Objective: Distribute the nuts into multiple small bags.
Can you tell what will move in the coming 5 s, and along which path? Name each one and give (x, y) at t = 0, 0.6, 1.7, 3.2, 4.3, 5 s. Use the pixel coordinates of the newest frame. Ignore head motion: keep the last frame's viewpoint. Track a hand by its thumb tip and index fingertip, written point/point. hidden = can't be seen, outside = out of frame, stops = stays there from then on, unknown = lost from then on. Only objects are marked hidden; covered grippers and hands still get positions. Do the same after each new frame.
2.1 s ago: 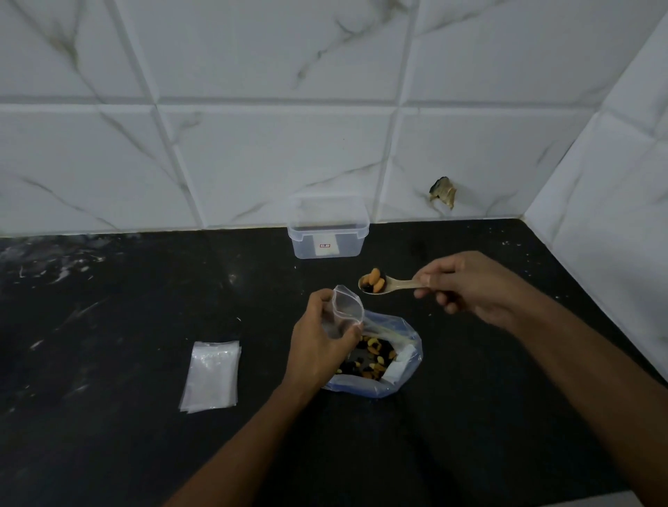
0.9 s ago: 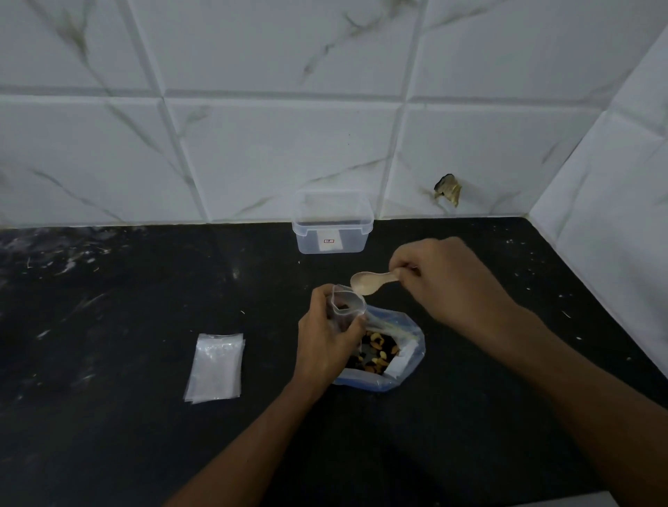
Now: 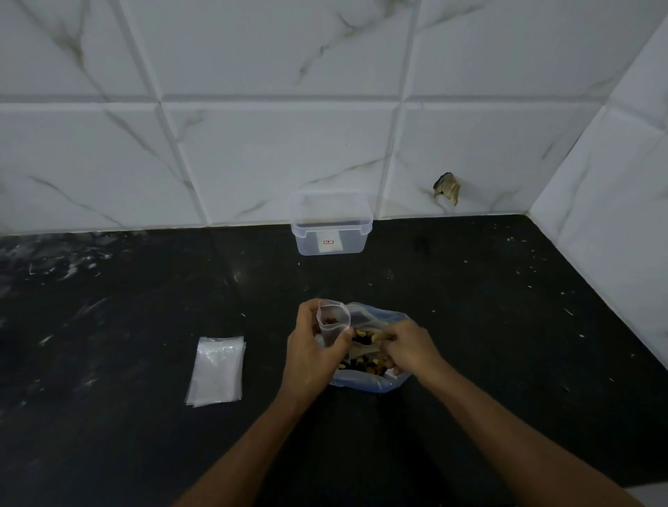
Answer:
small wooden spoon: (369, 348) (388, 296) (385, 348) (381, 361) stops
small clear zip bag: (333, 322) (348, 319) (327, 306) (335, 284) (333, 270) (335, 270)
left hand: (349, 331)/(335, 306) (361, 329)/(347, 299) (345, 313)/(328, 289) (329, 262)/(333, 262) (313, 251)/(317, 255) (331, 243)/(332, 248)
right hand: (383, 341)/(373, 343) (415, 287)/(405, 289) (399, 343)/(395, 349) (343, 263)/(338, 264) (355, 251)/(353, 250) (351, 249)/(347, 246)

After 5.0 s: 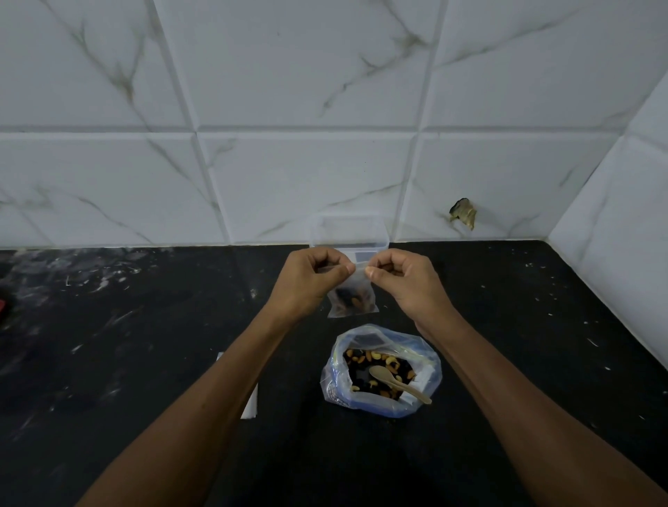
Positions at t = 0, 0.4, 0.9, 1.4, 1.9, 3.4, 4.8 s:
small clear zip bag: (353, 292) (356, 288) (358, 289) (356, 287) (345, 288) (267, 296) (268, 304)
left hand: (349, 265)/(350, 270) (354, 264)/(353, 266) (349, 265)/(350, 267) (343, 266)/(345, 265) (325, 269)/(329, 265) (251, 307)/(261, 303) (221, 402)/(232, 380)
right hand: (368, 271)/(365, 269) (372, 268)/(366, 273) (372, 268)/(366, 269) (363, 268)/(361, 268) (357, 269)/(355, 271) (274, 303)/(277, 303) (239, 390)/(256, 384)

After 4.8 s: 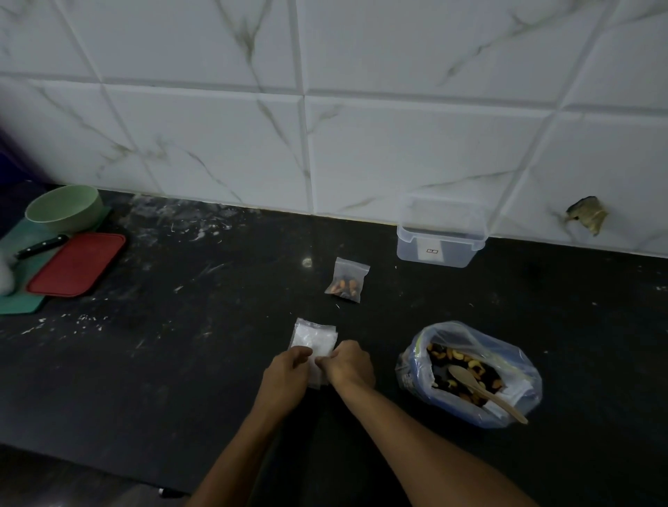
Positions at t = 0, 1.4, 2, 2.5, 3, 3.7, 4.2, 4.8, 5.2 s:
small wooden spoon: (484, 393) (484, 393) (484, 393) (484, 393) (484, 382) (473, 381) (518, 369) (509, 338) (508, 321)
small clear zip bag: (313, 347) (468, 373) (492, 368) (471, 343) (443, 384) (446, 386) (442, 352) (467, 342) (461, 332)
left hand: (300, 366)/(310, 347) (462, 371)/(467, 381) (520, 428)/(501, 319) (489, 368)/(488, 324) (460, 411)/(457, 363) (465, 412)/(458, 368) (460, 378)/(455, 332) (496, 369)/(476, 323) (487, 352)/(466, 311)
right hand: (315, 358)/(330, 355) (476, 362)/(469, 372) (504, 359)/(509, 362) (513, 327)/(516, 334) (503, 387)/(500, 388) (490, 381)/(478, 382) (551, 371)/(537, 372) (525, 325)/(511, 330) (540, 329)/(527, 330)

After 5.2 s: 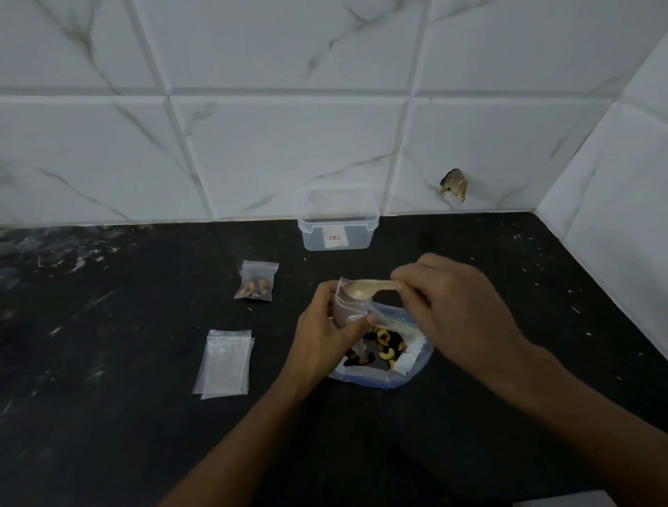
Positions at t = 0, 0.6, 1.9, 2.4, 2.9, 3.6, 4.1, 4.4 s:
small wooden spoon: (376, 286) (399, 343) (396, 284) (374, 297) (406, 322) (377, 335) (404, 310) (398, 281)
small clear zip bag: (351, 306) (335, 335) (359, 308) (362, 306) (330, 313) (333, 316) (344, 308) (356, 304)
left hand: (374, 319)/(353, 286) (353, 352)/(344, 313) (383, 323)/(366, 285) (380, 321)/(367, 290) (351, 323)/(337, 296) (352, 329)/(339, 300) (364, 320)/(348, 289) (377, 316)/(358, 284)
right hand: (400, 288)/(394, 291) (413, 329)/(411, 343) (430, 270)/(420, 274) (380, 313)/(379, 305) (429, 310)/(422, 321) (392, 332)/(383, 337) (438, 306)/(427, 310) (433, 271)/(422, 274)

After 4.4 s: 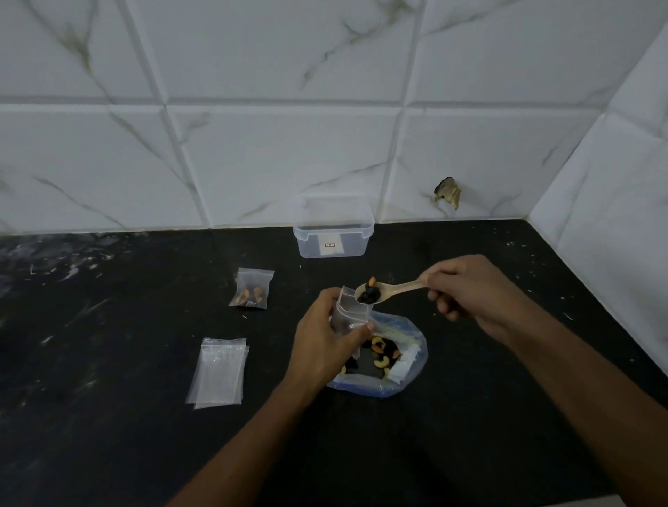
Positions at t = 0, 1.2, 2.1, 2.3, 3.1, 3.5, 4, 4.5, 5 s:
small wooden spoon: (391, 290) (379, 353) (391, 303) (388, 282) (404, 308) (390, 337) (374, 348) (399, 331) (380, 292)
small clear zip bag: (351, 313) (330, 322) (333, 306) (342, 301) (336, 308) (337, 322) (339, 320) (339, 312) (348, 308)
left hand: (371, 324)/(352, 292) (352, 332)/(337, 307) (357, 317)/(337, 292) (363, 310)/(343, 283) (358, 315)/(341, 293) (357, 329)/(343, 306) (358, 329)/(344, 304) (360, 320)/(345, 296) (367, 312)/(351, 289)
right hand: (426, 279)/(415, 282) (392, 351)/(387, 359) (422, 305)/(411, 305) (422, 280)/(410, 280) (424, 312)/(420, 312) (394, 373)/(391, 361) (389, 347)/(381, 356) (426, 336)/(416, 337) (405, 291)/(396, 295)

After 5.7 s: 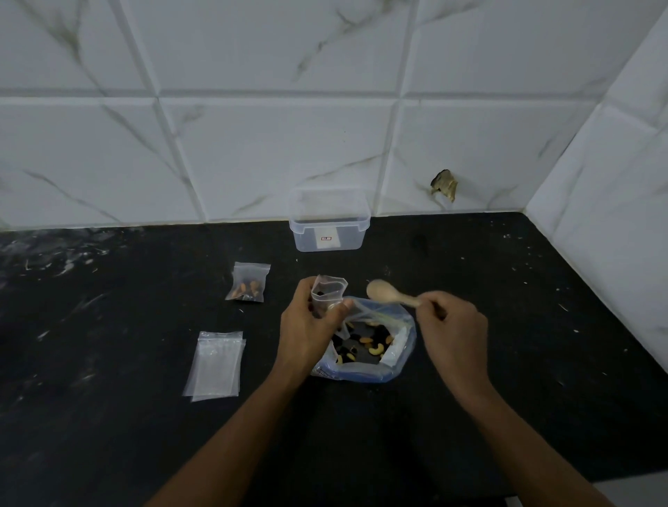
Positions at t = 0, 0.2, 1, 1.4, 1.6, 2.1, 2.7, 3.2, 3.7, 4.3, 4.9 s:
small wooden spoon: (396, 297) (382, 343) (382, 355) (382, 355) (382, 355) (382, 355) (382, 355) (382, 355) (382, 355) hidden hidden
small clear zip bag: (327, 297) (327, 296) (339, 289) (344, 291) (345, 290) (343, 287) (339, 287) (330, 287) (306, 294) (245, 282) (248, 290)
left hand: (350, 300)/(334, 281) (348, 302)/(334, 279) (363, 301)/(343, 269) (328, 277)/(336, 279) (334, 272)/(340, 274) (334, 264)/(339, 266) (322, 266)/(325, 270) (308, 271)/(314, 270) (280, 277)/(289, 277) (224, 286)/(238, 279) (228, 297)/(240, 290)
right hand: (423, 301)/(412, 304) (396, 339)/(389, 338) (353, 287)/(346, 293) (360, 277)/(353, 271) (354, 277)/(350, 273) (352, 269)/(348, 272) (358, 273)/(355, 273) (352, 271)/(346, 272) (316, 301)/(312, 296) (253, 287)/(251, 286) (257, 292)/(256, 290)

